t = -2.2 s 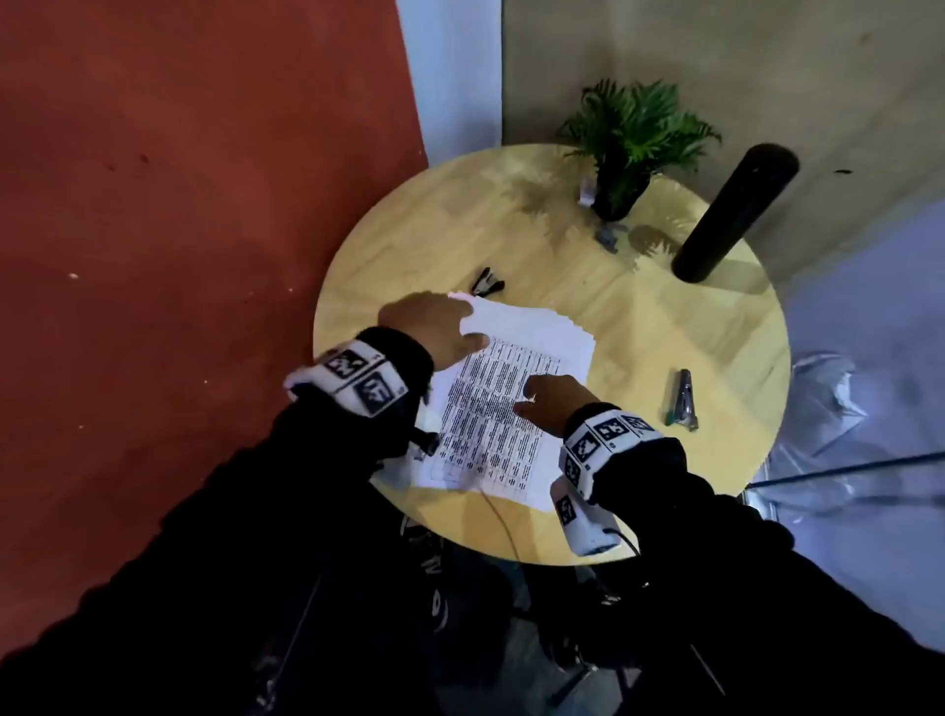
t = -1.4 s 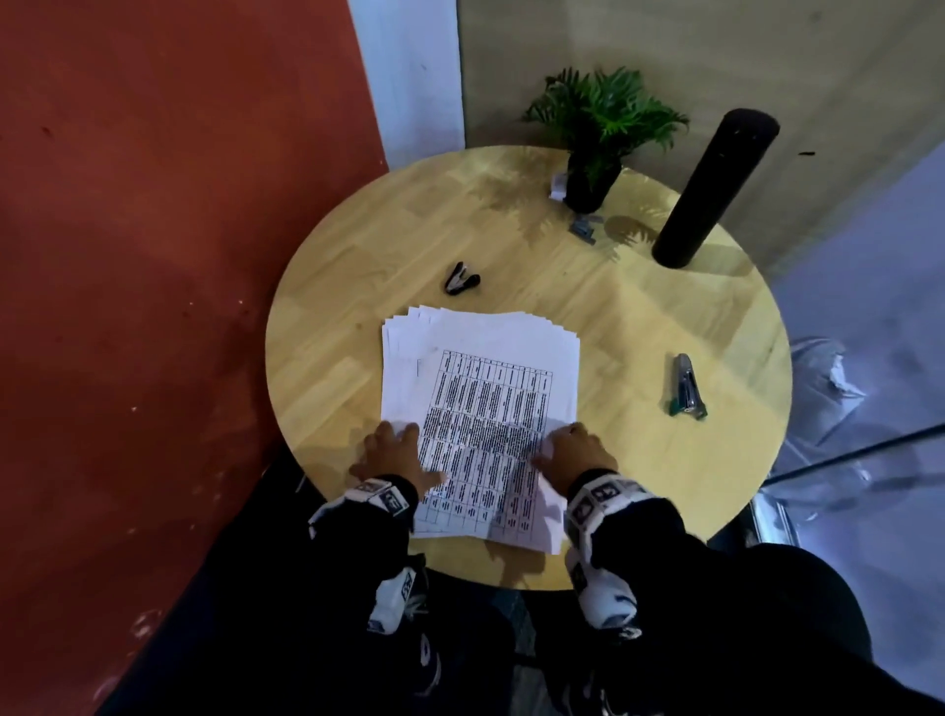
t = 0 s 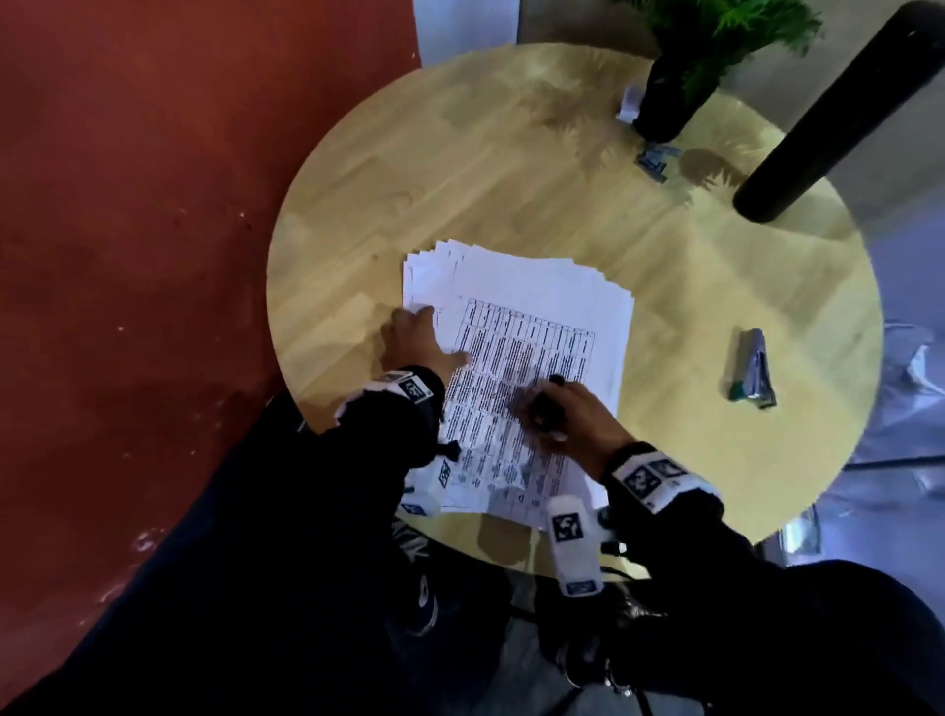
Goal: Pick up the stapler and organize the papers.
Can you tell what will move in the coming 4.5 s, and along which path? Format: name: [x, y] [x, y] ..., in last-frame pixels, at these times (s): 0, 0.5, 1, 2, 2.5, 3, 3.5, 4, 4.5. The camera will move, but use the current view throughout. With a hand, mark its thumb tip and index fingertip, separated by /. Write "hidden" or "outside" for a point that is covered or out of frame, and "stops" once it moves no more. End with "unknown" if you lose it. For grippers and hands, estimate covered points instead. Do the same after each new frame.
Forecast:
black staple remover: [546, 409] [539, 413] [652, 347] outside outside [896, 141] outside outside [784, 217]
set of printed sheets: [517, 384] [513, 386] [530, 346] [698, 332] [729, 403] [672, 488] hidden [844, 533] [659, 466]
left hand: [470, 352]/[428, 308] [482, 344]/[427, 313] [477, 266]/[476, 253] [502, 122]/[410, 2] [646, 176]/[578, 165] [717, 128]/[589, 174] outside/[898, 23] outside/[717, 162] [875, 96]/[667, 194]
right hand: [537, 385]/[535, 395] [537, 385]/[530, 390] [658, 321]/[650, 332] outside/[925, 125] outside [816, 179]/[907, 69] unknown

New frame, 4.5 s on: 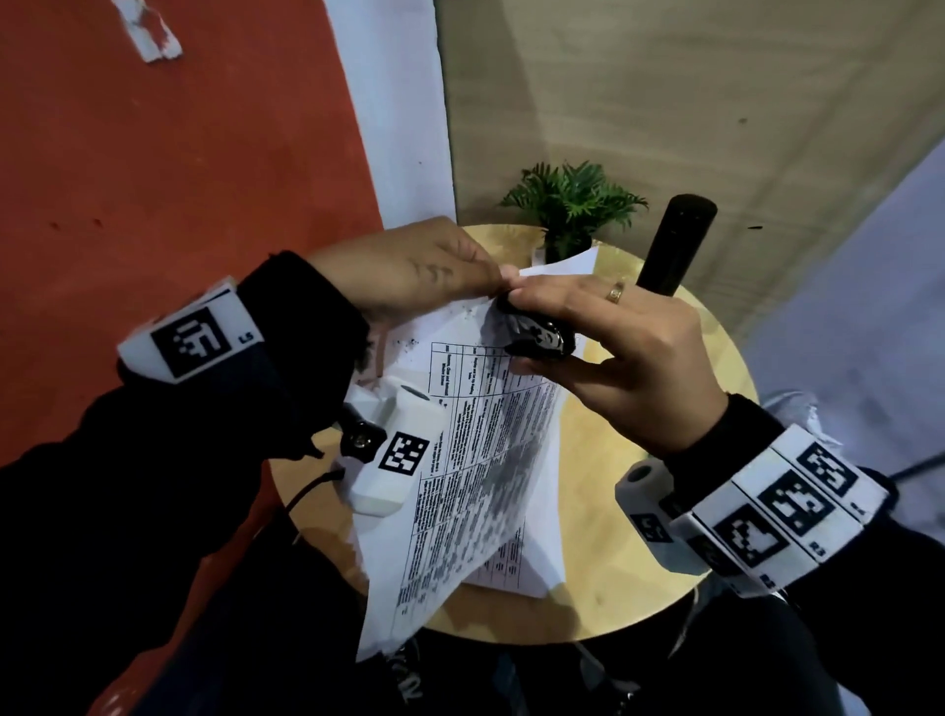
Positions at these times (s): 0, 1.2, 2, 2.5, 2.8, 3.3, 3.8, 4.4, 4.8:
black staple remover: [537, 328] [538, 323] [592, 261] [564, 285] [553, 293] [559, 309] [560, 290] [570, 263] [558, 262]
set of printed sheets: [470, 440] [476, 426] [510, 398] [512, 379] [507, 381] [493, 397] [496, 348] [486, 349] [492, 356]
left hand: [534, 282]/[493, 322] [535, 265]/[512, 305] [521, 299]/[526, 295] [525, 281]/[529, 294] [521, 284]/[528, 300] [530, 301]/[521, 300] [528, 296]/[488, 304] [491, 274]/[492, 268] [518, 279]/[491, 273]
right hand: [510, 350]/[514, 292] [515, 326]/[516, 285] [548, 287]/[571, 231] [511, 284]/[521, 297] [506, 295]/[518, 318] [518, 308]/[529, 307] [522, 285]/[534, 304] [548, 260]/[532, 211] [535, 252]/[535, 236]

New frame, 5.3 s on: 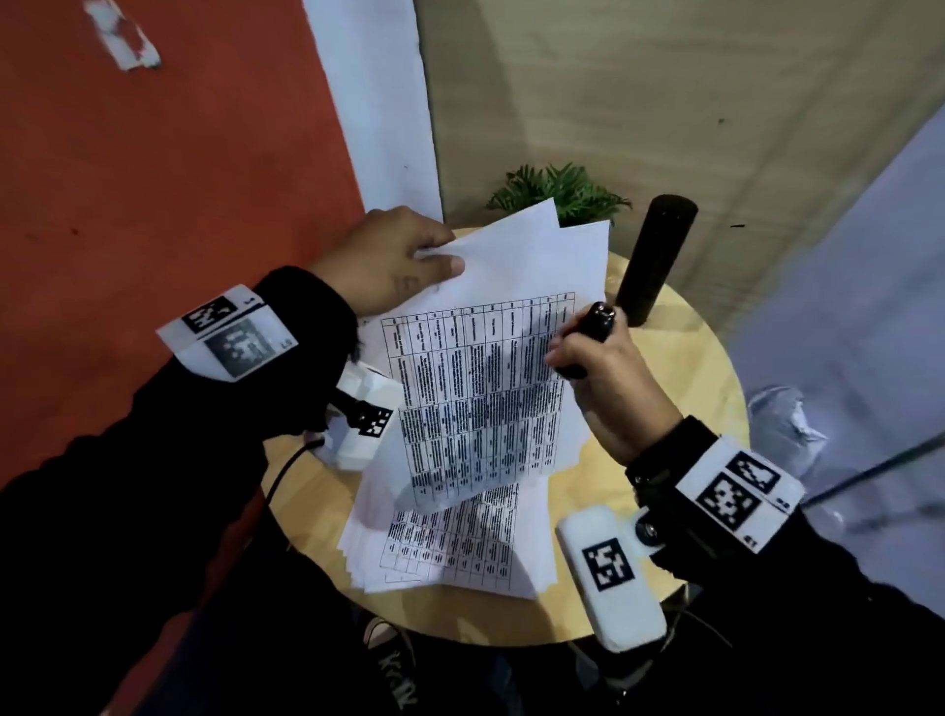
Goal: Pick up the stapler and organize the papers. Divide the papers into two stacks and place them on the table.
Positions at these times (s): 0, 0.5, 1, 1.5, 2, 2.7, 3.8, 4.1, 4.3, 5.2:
black staple remover: [588, 332] [522, 302] [527, 298] [530, 314] [534, 312] [571, 285] [549, 314] [581, 267] [544, 286] [584, 494]
set of printed sheets: [480, 369] [460, 378] [457, 407] [466, 450] [472, 466] [528, 454] [464, 352] [452, 296] [402, 346] [468, 465]
left hand: [470, 266]/[439, 285] [472, 264]/[436, 293] [497, 276]/[467, 295] [506, 271]/[482, 313] [502, 275]/[455, 303] [521, 292]/[545, 279] [452, 267]/[447, 267] [355, 200]/[321, 176] [399, 309]/[376, 333] [430, 455]/[400, 466]
right hand: [541, 356]/[574, 321] [483, 334]/[491, 269] [496, 329]/[501, 261] [506, 337]/[505, 287] [505, 318]/[507, 282] [519, 309]/[548, 247] [537, 348]/[528, 311] [575, 295]/[562, 255] [523, 296]/[532, 273] [558, 486]/[572, 487]

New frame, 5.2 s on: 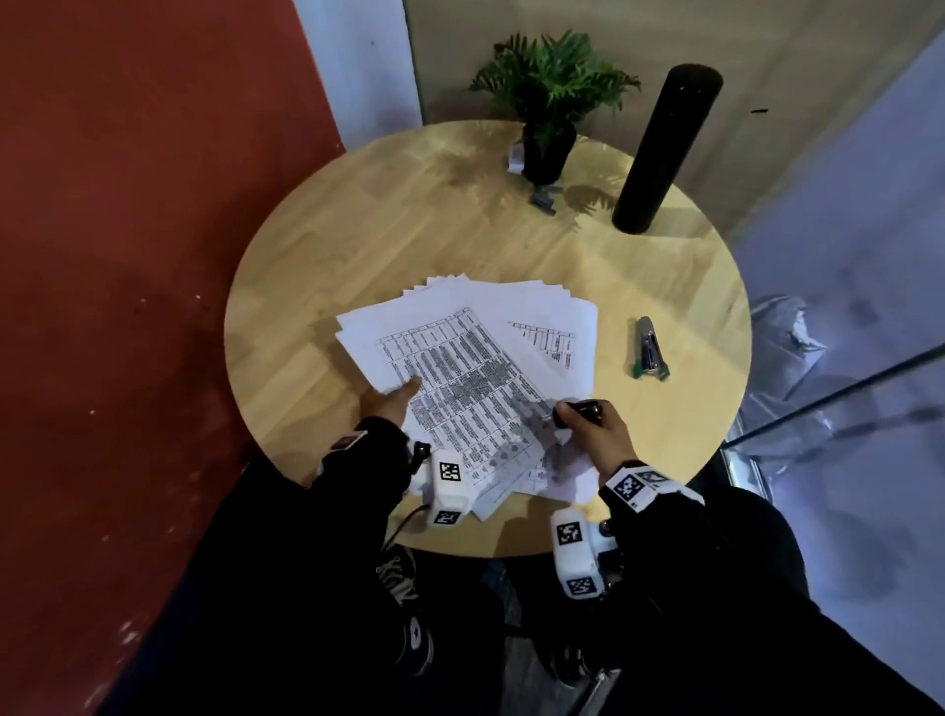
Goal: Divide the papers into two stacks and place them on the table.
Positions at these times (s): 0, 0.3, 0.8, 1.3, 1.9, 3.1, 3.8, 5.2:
black staple remover: [580, 412] [573, 398] [531, 424] [532, 424] [529, 438] [588, 362] [685, 254] [568, 168]
set of printed sheets: [458, 387] [403, 366] [319, 360] [331, 363] [329, 395] stops
set of printed sheets: [549, 337] [549, 337] [549, 337] [549, 337] [548, 378] [546, 358] [652, 264] [577, 404]
left hand: [418, 378]/[388, 391] [363, 353]/[333, 362] [292, 329]/[242, 329] [371, 377]/[340, 339] [486, 359]/[433, 345] [463, 321]/[452, 315] [434, 172]/[328, 94] [539, 156]/[513, 120]
right hand: [553, 405]/[568, 405] [547, 398]/[568, 399] [503, 441]/[525, 421] [507, 440]/[527, 420] [512, 456]/[525, 425] [561, 369]/[582, 359] [698, 265]/[670, 238] [521, 215]/[544, 106]

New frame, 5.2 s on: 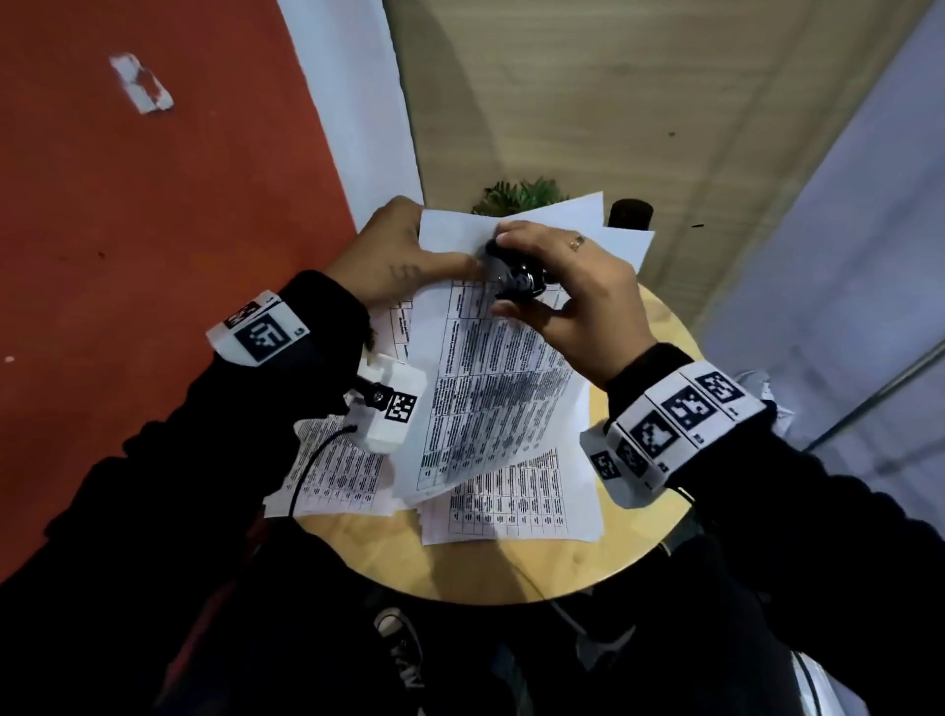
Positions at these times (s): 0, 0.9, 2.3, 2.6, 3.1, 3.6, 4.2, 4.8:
black staple remover: [518, 272] [523, 269] [540, 284] [517, 272] [515, 271] [533, 256] [507, 279] [505, 284]
set of printed sheets: [495, 362] [494, 381] [460, 312] [450, 317] [454, 321] [478, 337] [473, 377] [470, 371]
left hand: [499, 266]/[487, 245] [509, 259]/[506, 245] [453, 254]/[443, 248] [466, 262]/[450, 254] [463, 276]/[455, 255] [490, 276]/[480, 270] [501, 280]/[484, 281] [482, 307]/[500, 280]
right hand: [492, 299]/[502, 239] [502, 288]/[508, 242] [512, 307]/[533, 268] [502, 310]/[502, 264] [499, 315]/[498, 264] [500, 287]/[517, 240] [490, 302]/[493, 251] [490, 299]/[496, 274]

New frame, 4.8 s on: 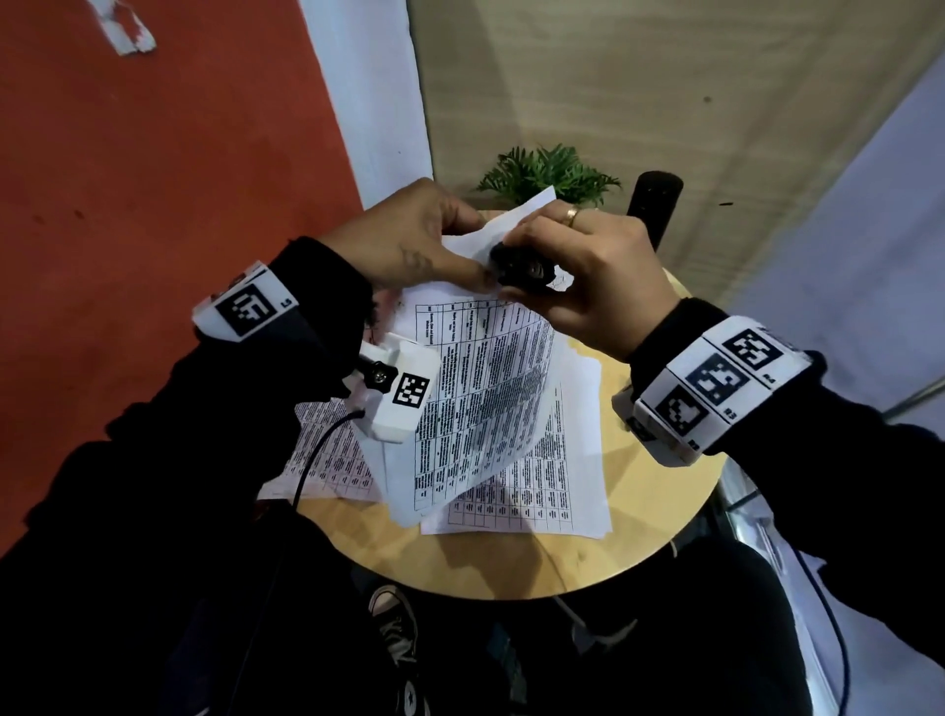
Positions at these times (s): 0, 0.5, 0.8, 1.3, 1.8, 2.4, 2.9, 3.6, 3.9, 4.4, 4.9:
black staple remover: [521, 266] [520, 265] [522, 270] [589, 245] [547, 243] [538, 248] [555, 256] [582, 290] [589, 268] [550, 281] [525, 469]
set of printed sheets: [480, 369] [486, 380] [479, 373] [499, 367] [481, 362] [487, 350] [496, 358] [469, 335] [462, 327] [390, 288] [350, 425]
left hand: [495, 291]/[516, 260] [493, 292]/[516, 258] [499, 296]/[535, 252] [490, 268]/[501, 255] [516, 223]/[477, 265] [500, 238]/[492, 261] [510, 236]/[506, 244] [480, 260]/[462, 271] [454, 267]/[458, 218] [332, 288]/[317, 280] [307, 402]/[275, 377]
right hand: [504, 282]/[512, 254] [500, 279]/[507, 238] [500, 281]/[513, 257] [539, 262]/[561, 237] [489, 251]/[513, 271] [501, 241]/[507, 255] [500, 252]/[507, 270] [534, 287]/[559, 251] [538, 282]/[561, 280] [518, 262]/[522, 270] [511, 478]/[527, 486]

